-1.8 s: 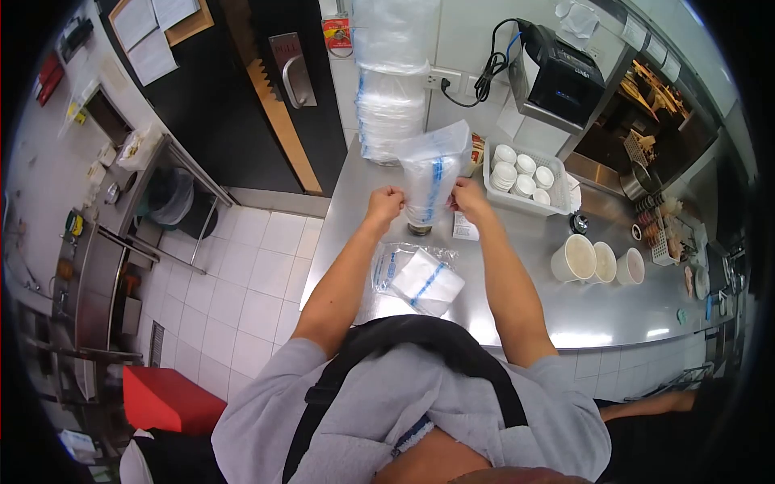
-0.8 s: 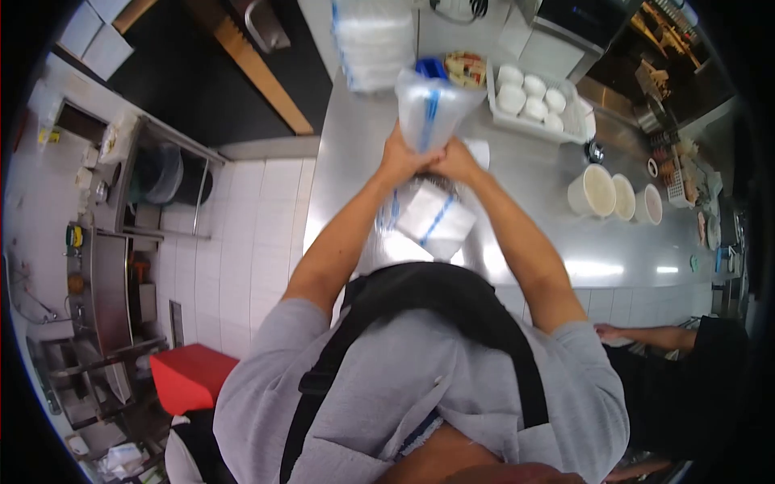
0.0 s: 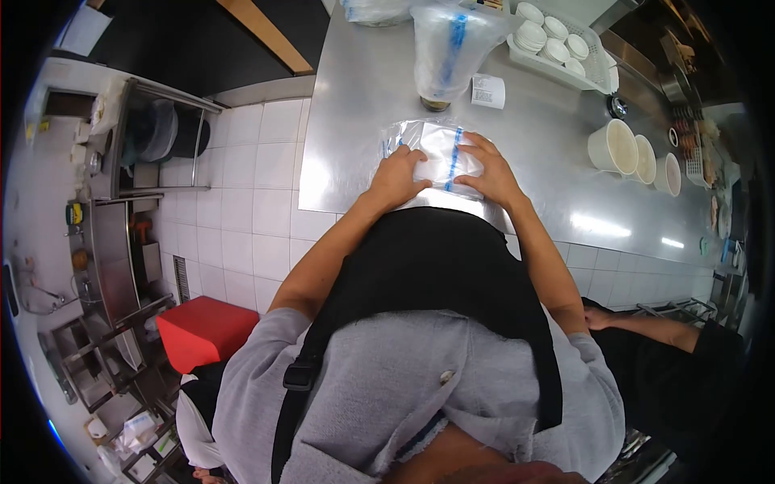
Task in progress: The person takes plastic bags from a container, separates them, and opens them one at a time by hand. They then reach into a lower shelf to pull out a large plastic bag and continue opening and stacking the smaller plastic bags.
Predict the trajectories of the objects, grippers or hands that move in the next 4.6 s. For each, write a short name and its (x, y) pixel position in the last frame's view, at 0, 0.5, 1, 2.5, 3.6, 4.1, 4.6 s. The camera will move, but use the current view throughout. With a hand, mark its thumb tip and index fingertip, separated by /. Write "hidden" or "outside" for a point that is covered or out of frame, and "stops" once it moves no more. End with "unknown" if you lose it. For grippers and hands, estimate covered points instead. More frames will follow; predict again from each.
clear plastic bag with blue stripe: hidden hidden hidden hidden (510, 102) (502, 125) (501, 121)
flat pack of plastic bags: (443, 157) (445, 159) (448, 158) (415, 170) (457, 162) (467, 167) (467, 167)
left hand: (428, 184)/(423, 160) (435, 173)/(437, 162) (437, 156)/(436, 154) (465, 178)/(465, 155) (461, 166)/(462, 128) (487, 99)/(492, 90) (485, 114)/(495, 94)
right hand: (461, 177)/(462, 151) (468, 167)/(468, 161) (471, 160)/(470, 160) (471, 143)/(481, 147) (551, 88)/(545, 84) (537, 111)/(530, 97) (531, 100)/(526, 106)

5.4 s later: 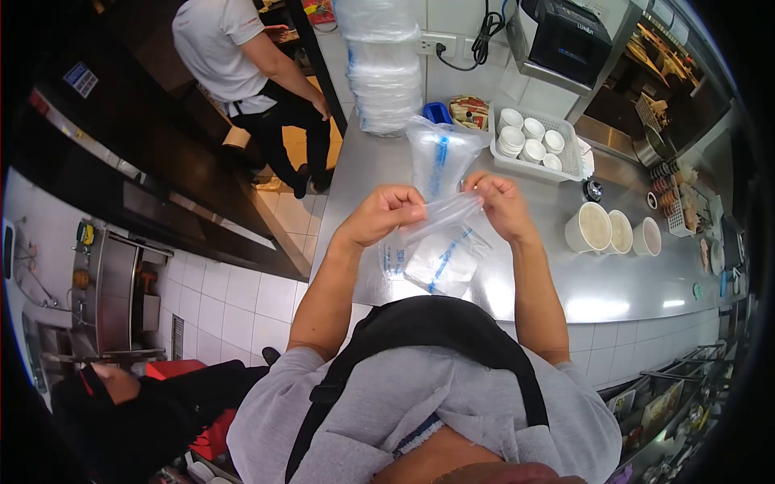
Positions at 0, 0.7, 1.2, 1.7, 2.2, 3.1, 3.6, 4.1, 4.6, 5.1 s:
clear plastic bag with blue stripe: (446, 226) (507, 196) (483, 213) (434, 156) (443, 137) (442, 172) stops
clear plastic bag with blue stripe: hidden hidden hidden hidden hidden hidden (457, 266) (460, 262) (479, 237) (475, 220)
left hand: (420, 211)/(421, 217) (406, 126)/(410, 125) (448, 167)/(454, 168) (409, 156)/(407, 161) (454, 170)/(441, 141) (429, 243)/(419, 220) (445, 269)/(448, 259) (459, 247)/(452, 247) (473, 216)/(466, 216) (463, 198)/(462, 199)
right hand: (479, 182)/(476, 197) (488, 145)/(482, 146) (488, 149)/(482, 154) (453, 160)/(449, 160) (422, 190)/(426, 157) (481, 246)/(484, 230) (472, 270)/(473, 268) (478, 254)/(480, 253) (503, 214)/(505, 215) (511, 192)/(506, 192)

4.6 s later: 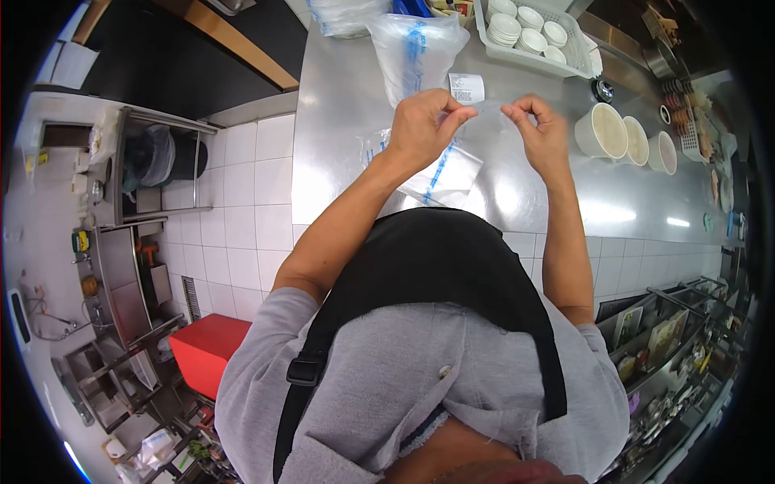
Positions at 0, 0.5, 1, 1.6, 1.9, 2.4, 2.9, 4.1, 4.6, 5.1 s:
clear plastic bag with blue stripe: (478, 139) (471, 119) (441, 126) (400, 73) (398, 57) (414, 64) (414, 62) (422, 54) stops
left hand: (468, 114)/(459, 114) (452, 91)/(450, 92) (406, 76)/(423, 96) (373, 36)/(381, 35) (366, 42)/(374, 37) (382, 70)/(386, 71) (434, 88)/(413, 55) (419, 186)/(411, 156) (420, 184)/(411, 161) (420, 181)/(414, 166)
right hand: (506, 110)/(509, 112) (516, 83)/(509, 83) (508, 84)/(496, 103) (450, 37)/(443, 46) (466, 57)/(455, 63) (440, 81)/(443, 80) (402, 109)/(409, 68) (449, 193)/(453, 163) (463, 172)/(464, 157) (473, 175)/(478, 166)

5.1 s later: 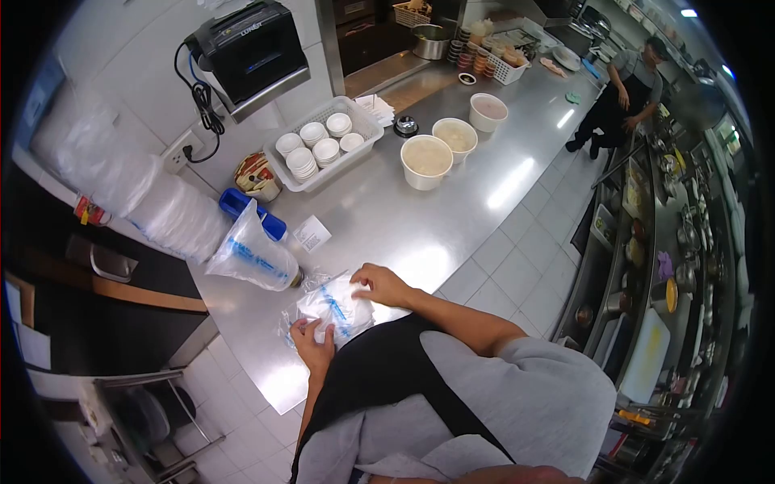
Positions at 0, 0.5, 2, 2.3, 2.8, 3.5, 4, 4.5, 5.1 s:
clear plastic bag with blue stripe: hidden (338, 301) (316, 299) (322, 296) (300, 248) (308, 303) (304, 294) (303, 303) (299, 313)
flat pack of plastic bags: (334, 309) (334, 316) (338, 319) (335, 315) (330, 314) (312, 350) stops
left hand: (330, 328)/(318, 321) (343, 331)/(330, 316) (311, 312)/(306, 308) (340, 316)/(330, 300) (344, 319)/(333, 298) (274, 287)/(270, 279) (273, 280)/(271, 281) (252, 288)/(253, 298) (245, 290)/(242, 273)
right hand: (356, 296)/(355, 286) (356, 297)/(358, 296) (330, 298)/(340, 293) (326, 288)/(329, 286) (319, 206)/(317, 207) (298, 272)/(287, 260) (299, 238)/(300, 240) (304, 220)/(306, 226) (287, 246)/(290, 250)

